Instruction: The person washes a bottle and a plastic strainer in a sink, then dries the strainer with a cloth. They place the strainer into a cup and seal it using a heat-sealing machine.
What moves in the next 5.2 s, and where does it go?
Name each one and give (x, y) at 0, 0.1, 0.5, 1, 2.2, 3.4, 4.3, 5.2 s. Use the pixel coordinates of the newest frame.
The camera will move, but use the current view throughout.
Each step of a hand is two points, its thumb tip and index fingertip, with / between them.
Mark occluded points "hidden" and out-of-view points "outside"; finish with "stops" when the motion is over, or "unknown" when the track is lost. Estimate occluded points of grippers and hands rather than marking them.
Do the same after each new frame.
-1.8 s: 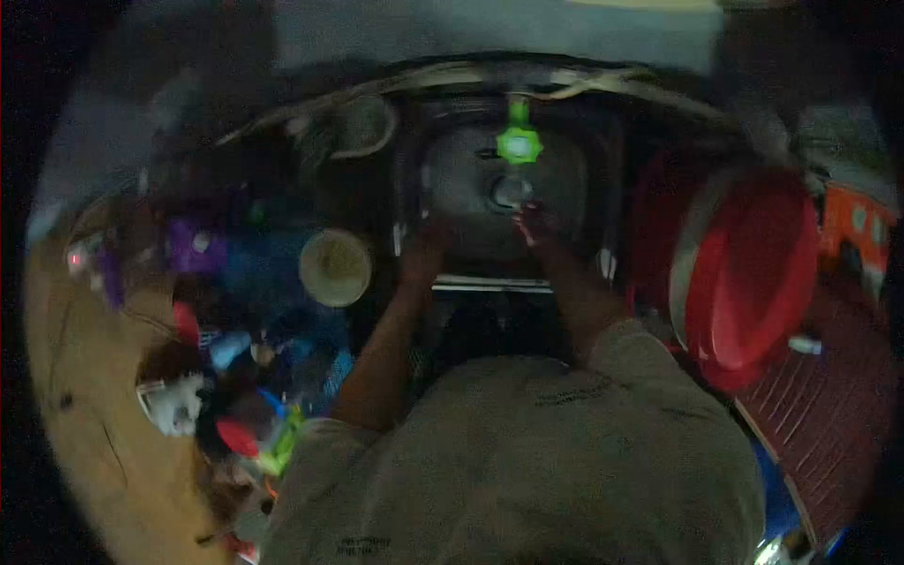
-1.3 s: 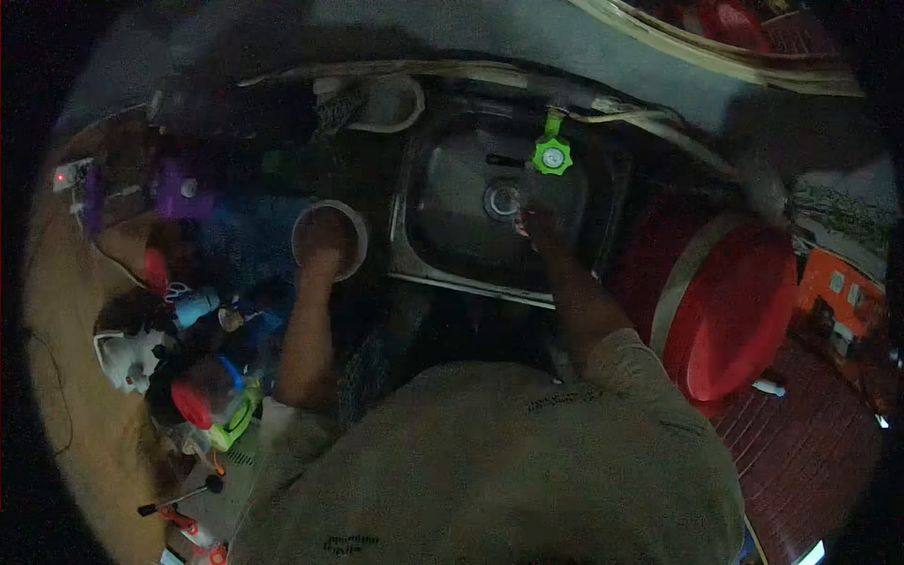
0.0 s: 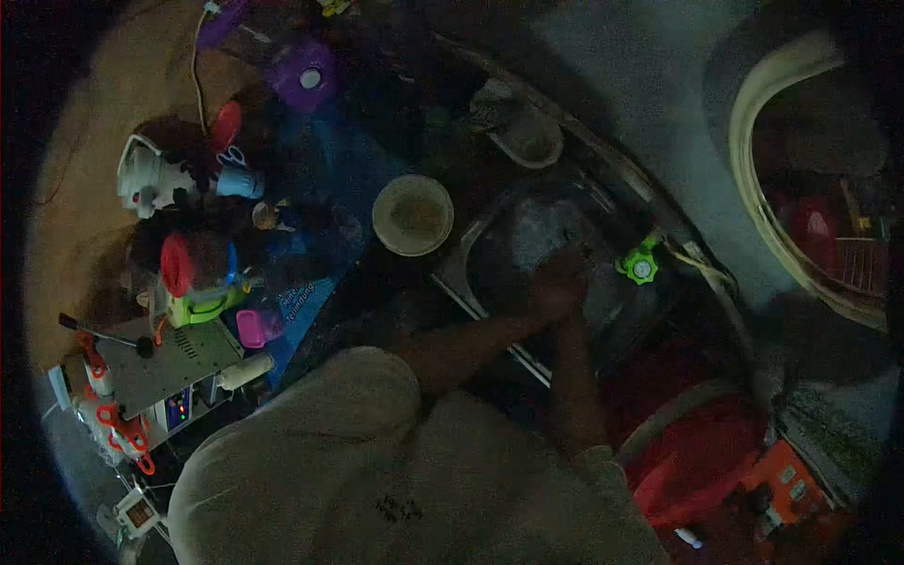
small container with pink lid: (256, 328) (256, 328) (256, 328) (256, 328) (256, 328) (256, 328) (197, 337) (381, 257)
left hand: (568, 265)/(555, 250) (571, 260)/(559, 250) (578, 264)/(575, 252) (418, 221)/(416, 202) (617, 257)/(616, 256) (382, 353)/(381, 350) (201, 365)/(191, 338) (150, 293)/(144, 285)
right hand: (550, 266)/(561, 252) (556, 262)/(568, 248) (599, 267)/(591, 252) (612, 262)/(603, 238) (641, 252)/(663, 260) (573, 343)/(572, 330) (518, 335)/(531, 304) (377, 309)/(365, 238)

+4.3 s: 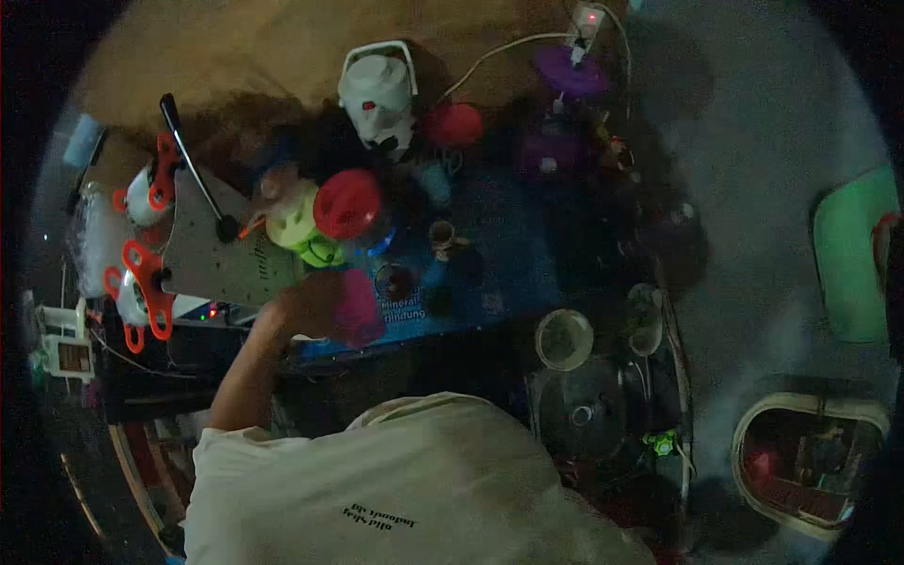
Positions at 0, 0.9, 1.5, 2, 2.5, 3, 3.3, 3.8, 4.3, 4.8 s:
small container with pink lid: (355, 304) (563, 368) (566, 369) (583, 388) (588, 402) (584, 388) (575, 380) (566, 379) (565, 375) (576, 373)
clear plastic cup: (282, 191) (282, 191) (256, 177) (484, 127) (457, 112) stops
left hand: (348, 336)/(344, 298) (325, 215)/(319, 197) (247, 198)/(246, 192) (478, 125)/(473, 121) (472, 116)/(469, 118) (308, 176)/(290, 164) (343, 146)/(302, 113) (339, 137)/(311, 98) (341, 130)/(307, 100) (340, 102)/(308, 84)
right hand: (568, 448)/(583, 432) (534, 395)/(566, 352) (540, 393)/(583, 352) (553, 411)/(601, 375) (556, 418)/(604, 393) (552, 409)/(601, 371) (546, 402)/(594, 366) (537, 399)/(585, 365) (535, 395)/(582, 359) (549, 393)/(596, 359)

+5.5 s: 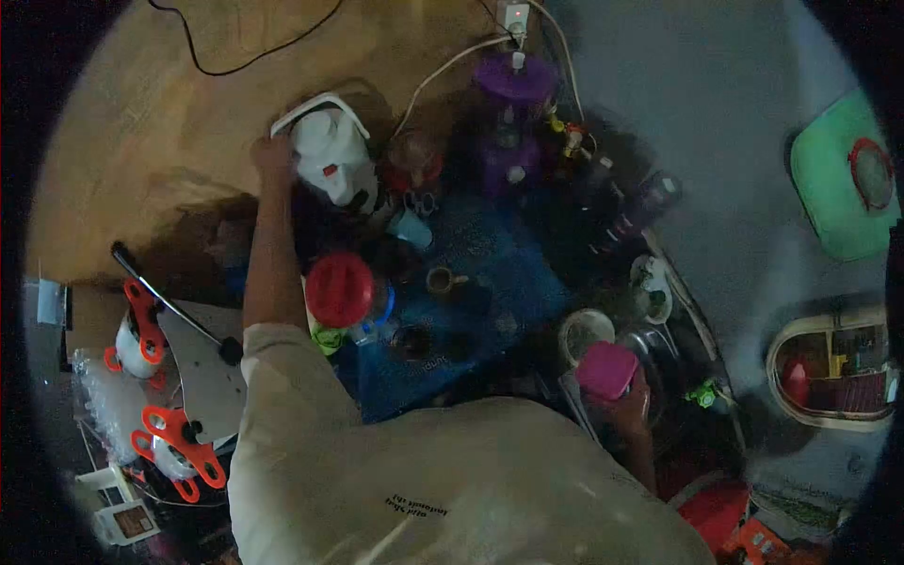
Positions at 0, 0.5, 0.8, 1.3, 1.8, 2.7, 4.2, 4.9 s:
small container with pink lid: (607, 371) (604, 365) (650, 390) (671, 449) (663, 455) (681, 449) hidden (542, 217)
left hand: (291, 127)/(289, 132) (297, 136)/(275, 140) (488, 250)/(452, 211) (632, 460)/(639, 437) (575, 424)/(571, 420) (679, 452)/(682, 432) (484, 207)/(470, 197) (547, 237)/(536, 198)
right hand: (589, 393)/(606, 359) (590, 388)/(616, 352) (625, 416)/(655, 383) (654, 464)/(681, 438) (648, 469)/(674, 444) (698, 472)/(702, 448) (665, 465)/(661, 463) (663, 451)/(659, 450)

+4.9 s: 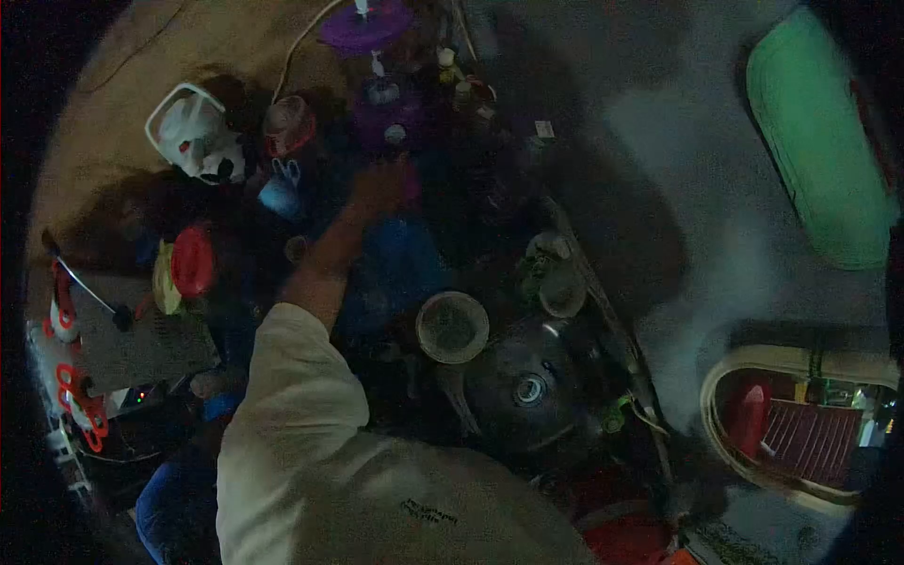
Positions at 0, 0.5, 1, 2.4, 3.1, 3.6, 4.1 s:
small container with pink lid: (401, 181) (409, 176) (439, 151) (428, 161) stops
left hand: (407, 204)/(399, 159) (413, 190)/(410, 158) (425, 162)/(425, 141) (311, 404)/(312, 395) (268, 430)/(266, 425) (278, 358)/(258, 341) (296, 333)/(274, 324)
right hand: (562, 471)/(558, 468) (556, 470)/(552, 467) (552, 475)/(548, 472) (419, 417)/(436, 420) (365, 228)/(367, 216) (412, 272)/(414, 259) (328, 350)/(335, 309)

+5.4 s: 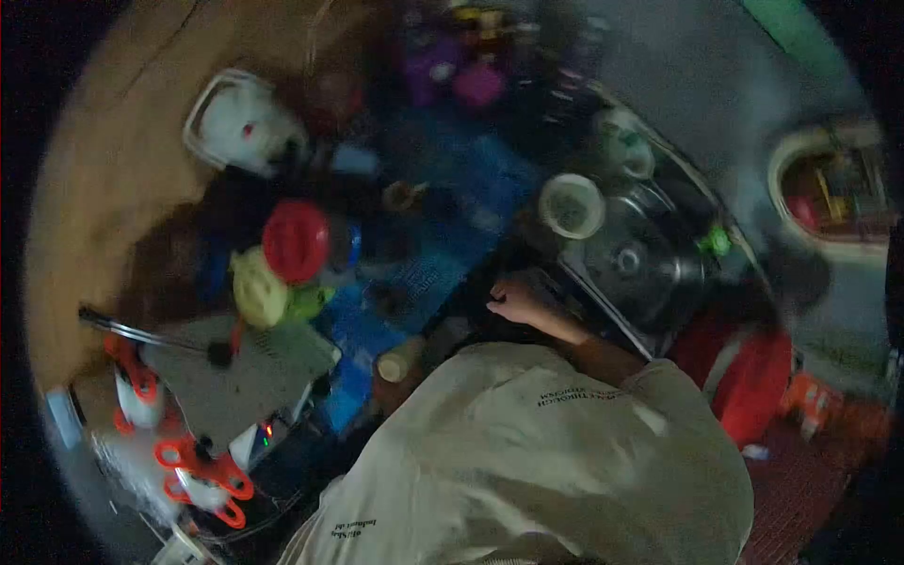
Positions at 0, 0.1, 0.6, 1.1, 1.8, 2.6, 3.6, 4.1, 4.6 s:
white squeeze bottle: (398, 360) (424, 351) (589, 377) (589, 374) (561, 359) (579, 557) outside outside outside
small dark bottle with blue cap: (439, 202) (439, 202) (439, 202) (425, 212) hidden hidden hidden outside outside
left hand: (420, 363)/(397, 347) (442, 359)/(421, 336) (547, 359)/(542, 320) (442, 211)/(428, 183) (431, 182)/(422, 181) (598, 349)/(581, 343) outside outside outside
right hand: (488, 309)/(491, 297) (505, 319)/(511, 298) (560, 390)/(578, 363) (559, 380)/(579, 366) (538, 367)/(562, 352) (564, 545)/(576, 544) outside outside outside

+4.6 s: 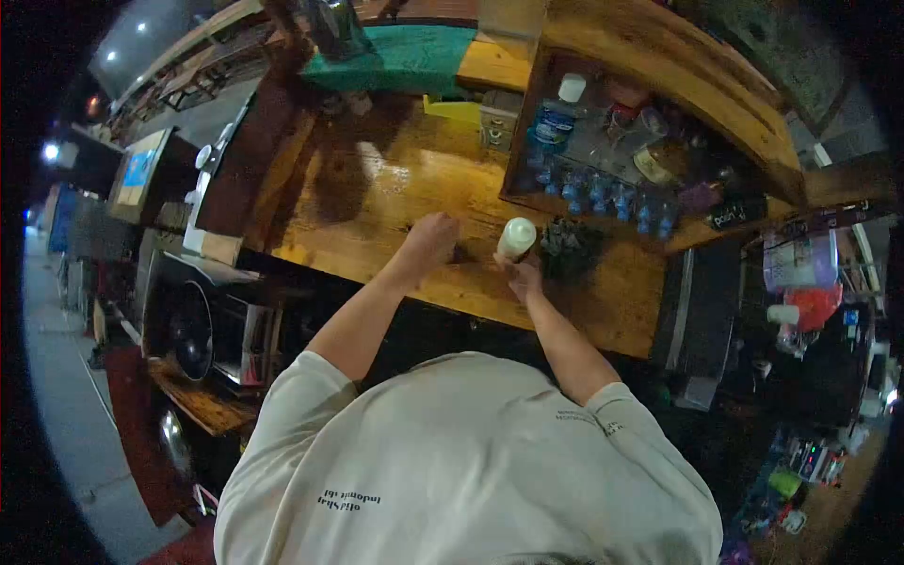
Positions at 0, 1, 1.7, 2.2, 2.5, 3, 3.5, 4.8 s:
dark green patterned cloth: (569, 246) (569, 246) (569, 246) (569, 246) (569, 246) (603, 269) (635, 412) (754, 498)
left hand: (445, 244)/(443, 239) (444, 236)/(447, 223) (435, 238)/(449, 228) (443, 239)/(449, 234) (447, 241)/(449, 228) (504, 316)/(510, 297) (607, 415)/(618, 402) (772, 478)/(767, 483)
right hand: (506, 255)/(511, 239) (452, 246)/(448, 234) (453, 244)/(448, 229) (441, 260)/(449, 235) (461, 284)/(470, 260) (581, 297)/(600, 273) (639, 435)/(642, 418) (750, 512)/(751, 505)

